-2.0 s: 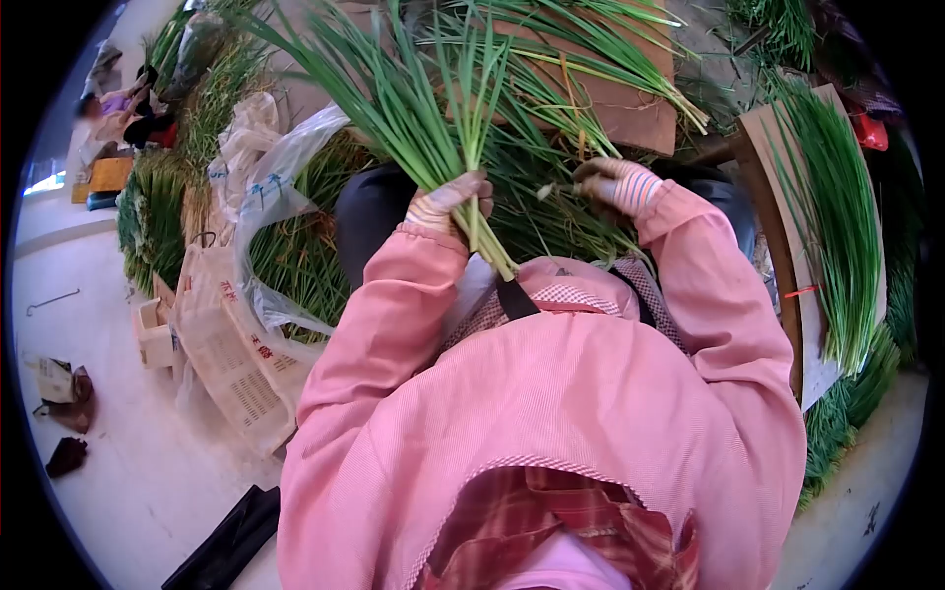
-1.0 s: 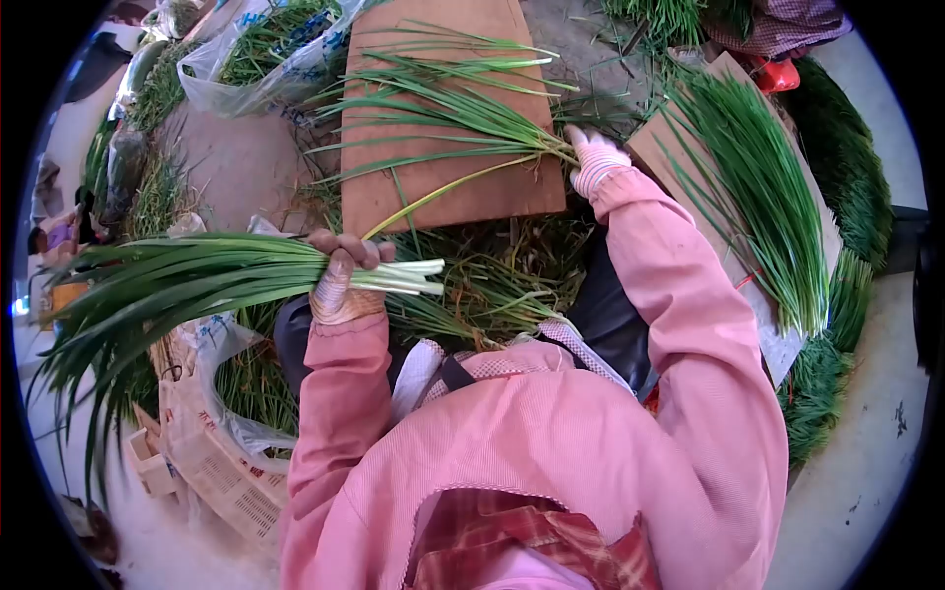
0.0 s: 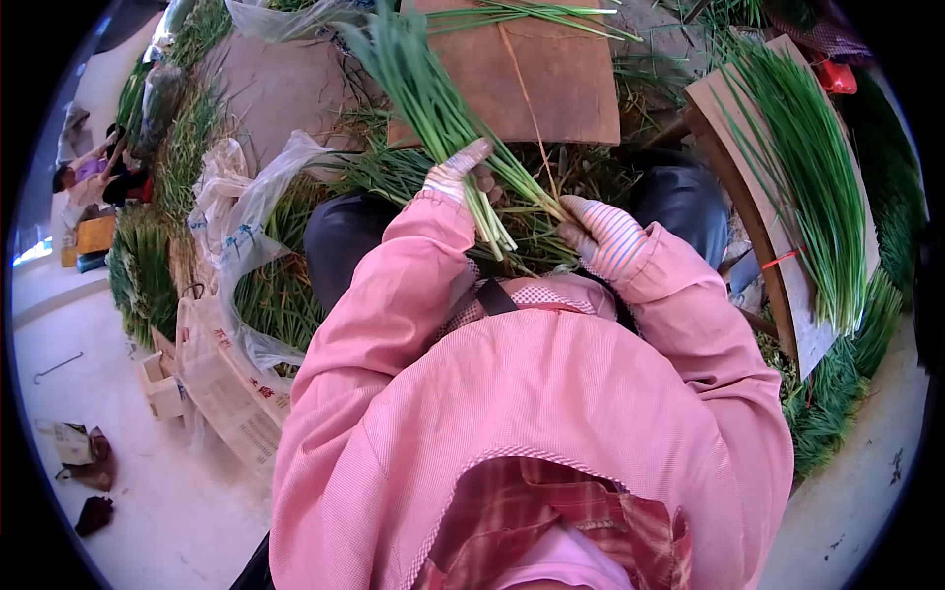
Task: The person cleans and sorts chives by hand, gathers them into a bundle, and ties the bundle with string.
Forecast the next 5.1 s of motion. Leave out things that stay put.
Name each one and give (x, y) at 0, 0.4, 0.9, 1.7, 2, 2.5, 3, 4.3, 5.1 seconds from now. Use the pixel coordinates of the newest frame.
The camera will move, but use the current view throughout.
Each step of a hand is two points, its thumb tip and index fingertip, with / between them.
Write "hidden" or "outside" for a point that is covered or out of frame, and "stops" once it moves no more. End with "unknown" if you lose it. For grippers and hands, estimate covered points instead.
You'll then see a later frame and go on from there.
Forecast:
bunch of cleaned chives: (431, 115) (408, 118) (373, 143) (370, 81) (289, 151) (414, 110) (271, 155) (299, 131) (425, 139)
small bunch of chives: (502, 159) (474, 143) (464, 175) (471, 92) (496, 87) (483, 132) (479, 78) outside hidden
left hand: (484, 141)/(478, 156) (481, 161)/(474, 158) (431, 140)/(427, 156) (411, 80)/(412, 91) (370, 144)/(365, 140) (480, 128)/(474, 138) (341, 124)/(326, 127) (381, 123)/(384, 122) (486, 171)/(490, 175)
right hand: (567, 229)/(563, 193) (496, 198)/(480, 181) (513, 136)/(503, 142) (518, 147)/(516, 133) (552, 148)/(540, 164) (520, 182)/(511, 182) (535, 136)/(536, 124) outside (515, 197)/(508, 179)

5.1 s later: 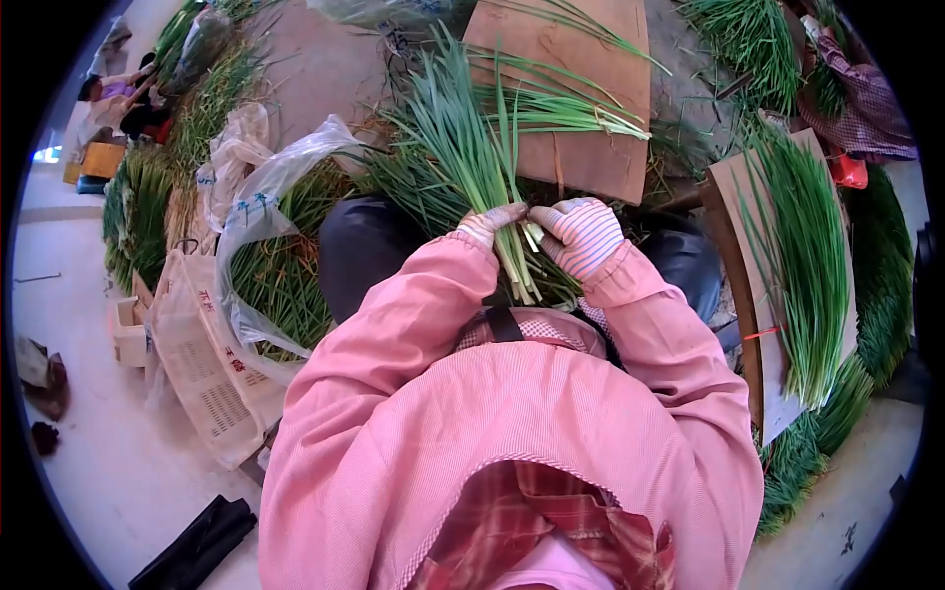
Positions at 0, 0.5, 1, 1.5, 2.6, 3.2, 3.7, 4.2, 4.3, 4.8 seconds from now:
bunch of cleaned chives: (472, 159) (268, 134) (406, 128) (343, 145) (456, 198) (440, 192) (422, 174) (430, 201) (441, 199) (450, 185)
small bunch of chives: (561, 114) (561, 114) (546, 102) (560, 95) (545, 150) (531, 149) (543, 138) (517, 147) (532, 148) (477, 133)
left hand: (520, 204)/(521, 207) (340, 131)/(328, 113) (441, 153)/(443, 133) (434, 171)/(422, 153) (526, 238)/(520, 227) (513, 244)/(507, 233) (509, 248)/(498, 238) (502, 237)/(496, 230) (513, 244)/(505, 236) (485, 200)/(487, 210)
right hand: (543, 234)/(541, 216) (585, 275)/(583, 268) (635, 138)/(638, 123) (677, 108)/(671, 108) (533, 237)/(535, 235) (521, 240)/(520, 238) (522, 199)/(523, 185) (586, 205)/(594, 194) (536, 210)/(538, 207) (548, 259)/(531, 236)

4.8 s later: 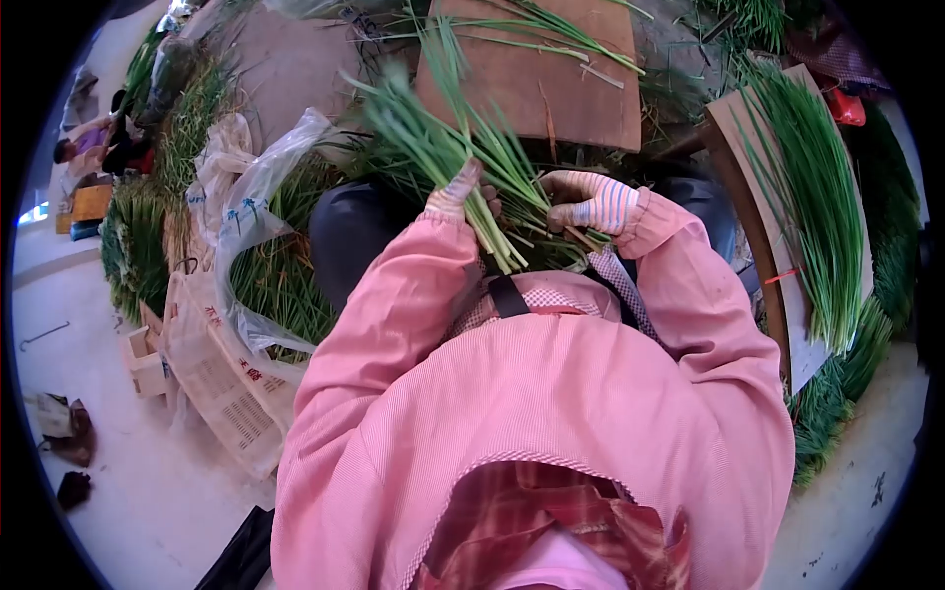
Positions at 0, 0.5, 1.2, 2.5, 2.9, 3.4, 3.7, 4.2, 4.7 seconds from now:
bunch of cleaned chives: (436, 155) (412, 136) (427, 121) (417, 93) (328, 116) (324, 101) (265, 126) (326, 100) outside
small bunch of chives: (455, 96) (467, 92) (472, 77) hidden hidden hidden hidden hidden hidden
left hand: (475, 165)/(479, 175) (485, 160)/(473, 156) (475, 146)/(468, 148) (486, 151)/(476, 150) (396, 131)/(384, 127) (372, 111)/(367, 93) (313, 119)/(306, 109) (399, 131)/(395, 124) (600, 53)/(594, 20)
right hand: (550, 217)/(529, 195) (522, 181)/(522, 181) (529, 178)/(528, 161) (522, 161)/(524, 150) (542, 200)/(554, 191) outside (496, 44)/(510, 15) (540, 233)/(531, 171) outside

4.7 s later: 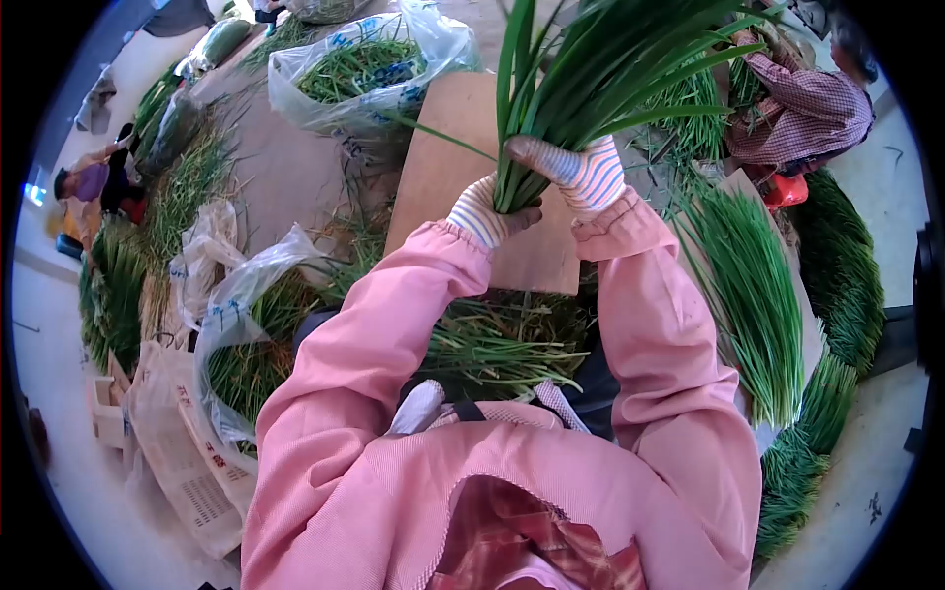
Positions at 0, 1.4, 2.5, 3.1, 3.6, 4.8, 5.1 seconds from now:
bunch of cleaned chives: (583, 91) (489, 238) (743, 325) (818, 185) (809, 289) hidden hidden
large bundle of chives: (750, 295) (750, 295) (750, 295) (750, 295) (750, 295) (746, 320) (748, 322)
left hand: (539, 220)/(538, 187) (554, 274)/(563, 274) (317, 233)/(322, 233) (358, 244)/(355, 240) (383, 238)/(381, 232) (755, 381)/(799, 369) (756, 381)/(802, 367)
right hand: (513, 156)/(522, 101) (590, 347)/(596, 288) (833, 403)/(846, 348) (857, 303)/(867, 258) (818, 373)/(834, 345) (819, 438)/(810, 416) (807, 424)/(802, 401)

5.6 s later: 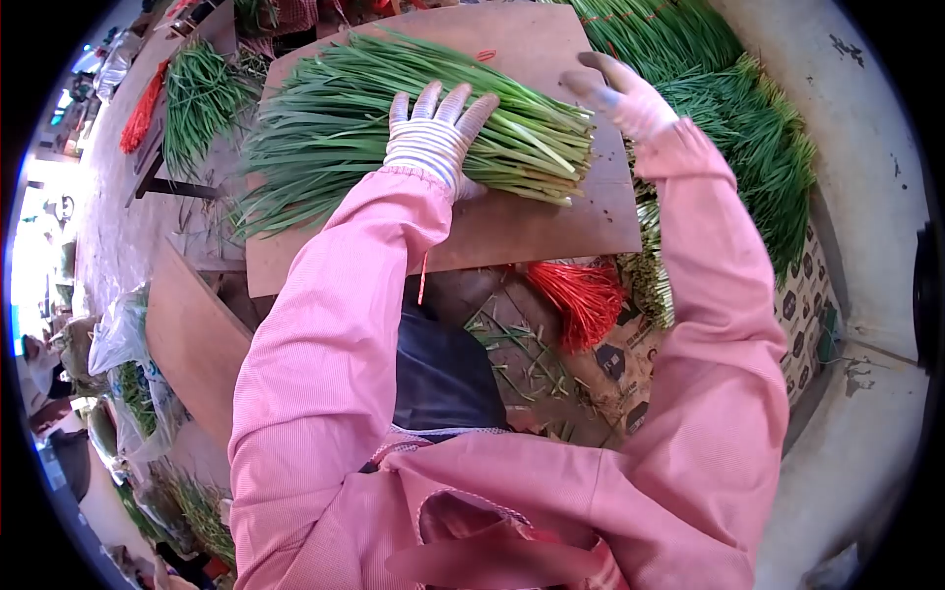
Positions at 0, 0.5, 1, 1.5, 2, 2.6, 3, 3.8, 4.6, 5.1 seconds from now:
large bundle of chives: (421, 130) (382, 133) (352, 125) (342, 121) (328, 146) (379, 147) (400, 152) (373, 154) (407, 158) (372, 154)
red tying string: (424, 273) (424, 273) (424, 273) (424, 273) (424, 273) (457, 252) (443, 244) (439, 253) (476, 239) (484, 143)
left hand: (472, 182)/(490, 96) (473, 179)/(460, 99) (469, 150)/(478, 92) (459, 162)/(457, 87) (450, 167)/(448, 97) (453, 173)/(448, 100) (452, 176)/(446, 106) (451, 170)/(450, 110) (454, 175)/(459, 105) (449, 179)/(452, 107)
right hand: (567, 84)/(578, 58) (463, 111)/(467, 93) (488, 179)/(448, 122) (480, 182)/(477, 82) (485, 170)/(452, 97) (490, 63)/(483, 54) (499, 45)/(504, 36) (448, 140)/(444, 128) (466, 287)/(460, 277) (466, 118)/(480, 70)

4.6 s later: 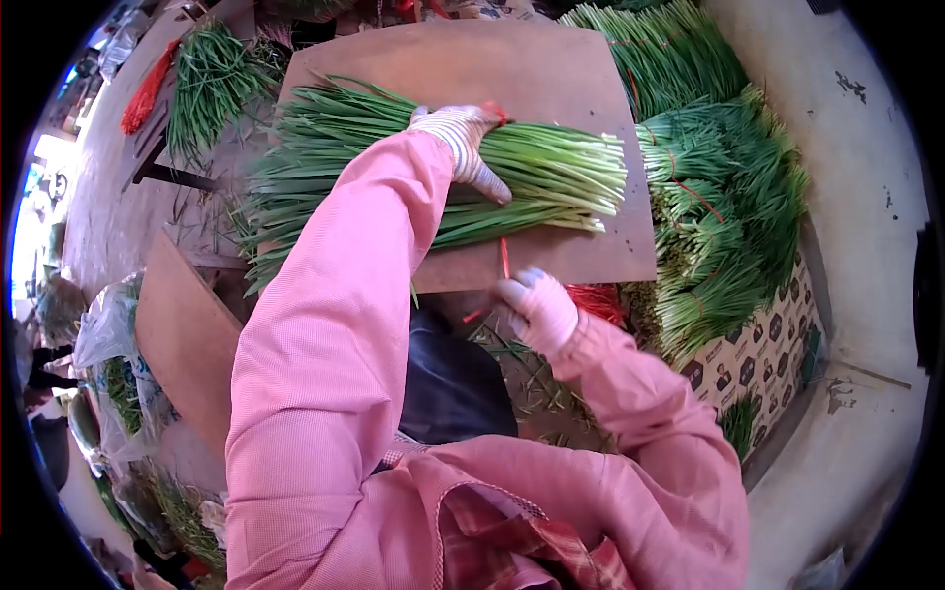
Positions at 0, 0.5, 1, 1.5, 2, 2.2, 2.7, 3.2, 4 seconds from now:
large bundle of chives: (436, 170) (392, 162) (381, 165) (378, 169) (375, 169) (361, 162) (380, 162) (383, 165) (430, 261)
red tying string: (503, 258) (526, 166) (520, 162) (514, 171) (506, 166) (507, 175) (508, 199) (509, 224) hidden
left hand: (496, 195)/(502, 124) (492, 199)/(495, 125) (493, 202)/(502, 123) (490, 202)/(495, 127) (493, 194)/(504, 115) (496, 209)/(516, 131) (508, 181)/(529, 129) (485, 196)/(500, 171) (471, 322)/(488, 296)
right hand: (499, 306)/(495, 296) (519, 141)/(531, 94) (505, 144)/(502, 114) (498, 131)/(498, 121) (514, 155)/(512, 153) (515, 106)/(511, 115) (489, 276)/(481, 262) (533, 144)/(534, 123) (493, 328)/(482, 273)

